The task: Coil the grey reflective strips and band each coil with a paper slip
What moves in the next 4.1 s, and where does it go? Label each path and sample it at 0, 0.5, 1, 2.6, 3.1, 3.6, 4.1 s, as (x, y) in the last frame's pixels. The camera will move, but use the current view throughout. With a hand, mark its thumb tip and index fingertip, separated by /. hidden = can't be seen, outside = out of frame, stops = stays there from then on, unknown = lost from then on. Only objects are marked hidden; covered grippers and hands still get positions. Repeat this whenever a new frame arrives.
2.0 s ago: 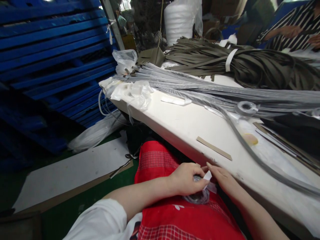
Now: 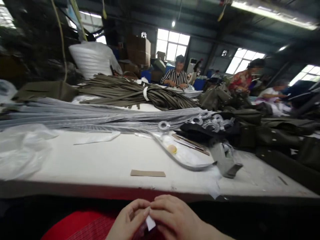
grey strip coil with white paper band: (149, 225) hidden hidden (143, 209) (166, 180) (219, 119) (216, 120)
right hand: (162, 226)/(150, 214) (236, 159)/(234, 162) (240, 175)/(237, 178) (142, 219)/(148, 230) (164, 193)/(161, 185) (216, 115)/(217, 115) (168, 135)/(169, 136)

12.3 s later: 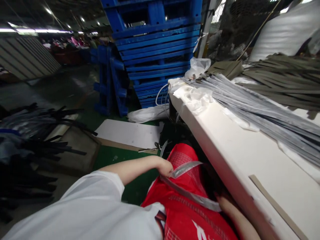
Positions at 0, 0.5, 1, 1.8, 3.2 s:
long grey reflective strip: (182, 189) (187, 177) (195, 182) (207, 184) (209, 178)
left hand: (168, 178)/(166, 177) (182, 182)/(171, 182) (189, 188)/(181, 186) (210, 176)/(191, 175) (212, 171)/(201, 176)
right hand: (212, 183)/(212, 185) (205, 184)/(209, 195) (206, 187)/(211, 197) (219, 190)/(219, 200) (215, 181)/(210, 182)

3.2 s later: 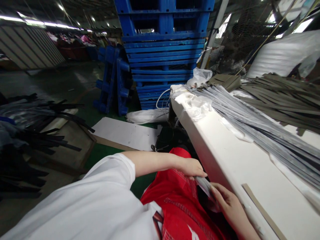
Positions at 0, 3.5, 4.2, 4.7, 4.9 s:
long grey reflective strip: (204, 185) (222, 163) (242, 166) (234, 165) (234, 167)
left hand: (208, 178)/(197, 182) (221, 178)/(219, 163) (244, 141)/(262, 170) (244, 171)/(221, 170) (241, 153)/(230, 175)

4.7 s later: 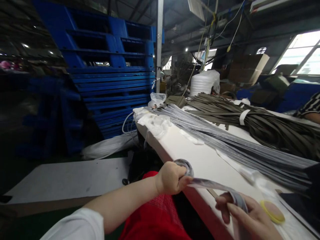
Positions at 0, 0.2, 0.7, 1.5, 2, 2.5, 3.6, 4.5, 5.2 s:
long grey reflective strip: (187, 173) (191, 175) (185, 161) (204, 184) (196, 197) outside outside stops
brown paper slip: (214, 194) (214, 194) (214, 194) (214, 194) (214, 194) (214, 194) (221, 196) stops
left hand: (192, 177)/(181, 183) (188, 160)/(187, 185) (177, 143)/(188, 159) (206, 190)/(192, 194) (194, 171)/(201, 200) (209, 233)/(218, 221) (199, 216)/(196, 230) stops
right hand: (229, 199)/(217, 198) (216, 187)/(214, 182) (198, 196)/(200, 204) (243, 194)/(222, 201) (206, 203)/(195, 200) outside/(194, 239) (225, 204)/(229, 207) (228, 204)/(227, 204) (225, 203)/(227, 205)

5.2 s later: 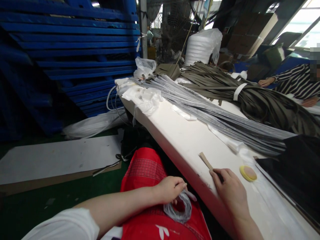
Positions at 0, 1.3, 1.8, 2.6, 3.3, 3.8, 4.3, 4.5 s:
long grey reflective strip: (178, 206) (178, 205) (178, 205) (181, 212) (182, 213) (181, 210) stops
brown paper slip: (210, 166) (208, 163) (209, 164) (191, 180) (186, 191) stops
left hand: (189, 184)/(186, 193) (185, 183)/(184, 193) (187, 182)/(185, 193) (196, 202)/(192, 199) (186, 194)/(192, 201) (184, 189)/(181, 206) (183, 186)/(179, 202) (184, 186)/(179, 203)
right hand: (212, 171)/(213, 172) (212, 171)/(213, 171) (213, 171)/(212, 175) (200, 190)/(197, 189) (194, 201)/(187, 192) (193, 195)/(191, 185) (208, 196)/(196, 193) (205, 197)/(196, 196)

